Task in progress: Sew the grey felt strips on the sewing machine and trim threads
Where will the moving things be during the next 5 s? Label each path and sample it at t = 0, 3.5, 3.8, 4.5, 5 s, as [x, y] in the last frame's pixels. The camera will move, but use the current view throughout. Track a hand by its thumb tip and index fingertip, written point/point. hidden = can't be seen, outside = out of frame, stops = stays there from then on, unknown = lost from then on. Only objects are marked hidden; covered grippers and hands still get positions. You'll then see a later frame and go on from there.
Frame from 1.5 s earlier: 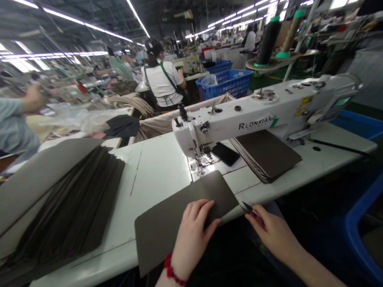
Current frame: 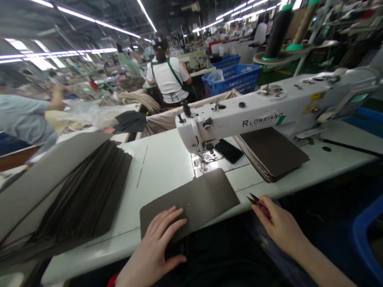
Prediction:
grey felt strip: [190, 206] [37, 192] stops
grey felt strip: [274, 150] [204, 214] [195, 208] [199, 204] [198, 201]
red-handled thread snips: [259, 206] hidden [210, 176] stops
left hand: [182, 250]/[185, 225] [207, 217]/[210, 195] [200, 210]/[201, 188] unknown
right hand: [255, 209]/[258, 209] [199, 260]/[203, 261] [215, 179]/[204, 171] stops

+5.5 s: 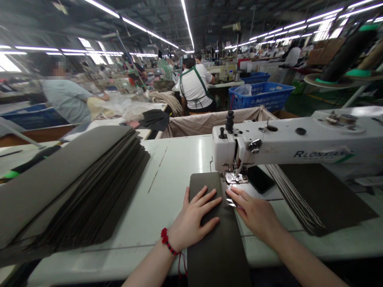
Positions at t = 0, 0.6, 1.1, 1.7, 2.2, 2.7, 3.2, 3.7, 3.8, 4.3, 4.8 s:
grey felt strip: [214, 223] [212, 208] [209, 186] [206, 171] [204, 161] [204, 159] [203, 160] [203, 159] [202, 160] [201, 165] [175, 193]

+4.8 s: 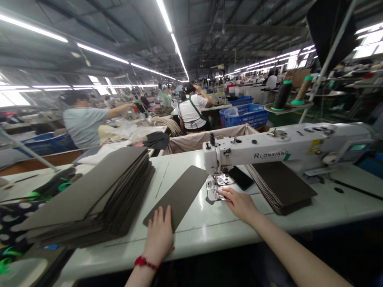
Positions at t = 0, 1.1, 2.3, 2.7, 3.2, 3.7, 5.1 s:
grey felt strip: [178, 197] [202, 222] [202, 223] [201, 222] [203, 218] [203, 217] [217, 217]
red-handled thread snips: [224, 198] [268, 242] [262, 240] [262, 237] [260, 236] [262, 241] [275, 219]
left hand: [164, 226]/[169, 208] [250, 231]/[250, 236] [248, 232]/[251, 235] [247, 233]/[250, 235] [244, 237]/[248, 239] [242, 239]/[244, 240] [177, 234]/[184, 221]
right hand: [230, 201]/[221, 193] [265, 244]/[265, 247] [263, 243]/[263, 247] [263, 239]/[263, 246] [260, 236]/[261, 242] [252, 241]/[251, 236] [264, 217]/[261, 218]

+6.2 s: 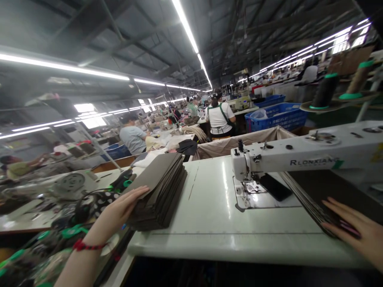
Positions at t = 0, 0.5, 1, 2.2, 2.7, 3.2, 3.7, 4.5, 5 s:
grey felt strip: [338, 199] [336, 194] [254, 238] [241, 228] [242, 226] [239, 214] [235, 198] [229, 179] [227, 173]
red-handled thread snips: hidden [358, 230] hidden [255, 206] stops
left hand: [140, 202]/[148, 191] [198, 222]/[206, 209] [263, 256]/[270, 230] [241, 215]/[247, 201] [238, 211]/[245, 201] [238, 211]/[243, 200] [238, 211]/[243, 200] [240, 210]/[241, 195] [239, 203]/[239, 189]

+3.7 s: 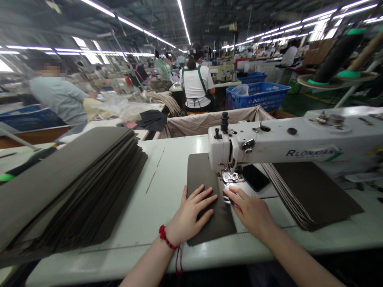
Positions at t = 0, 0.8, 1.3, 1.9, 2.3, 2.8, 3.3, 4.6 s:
grey felt strip: [208, 192] [203, 168] [200, 161] [200, 159] [199, 159] [200, 159] [197, 180] [203, 241]
red-handled thread snips: [230, 201] [230, 201] [231, 202] [230, 201] [230, 200] [231, 201] [233, 200] [283, 282]
left hand: [210, 211]/[218, 197] [214, 210]/[216, 190] [213, 199]/[213, 182] unknown
right hand: [237, 203]/[226, 191] [239, 204]/[226, 190] [239, 203]/[226, 191] [239, 203]/[225, 191] [239, 203]/[225, 191] [238, 204]/[226, 191] [238, 205]/[229, 193] [280, 285]/outside

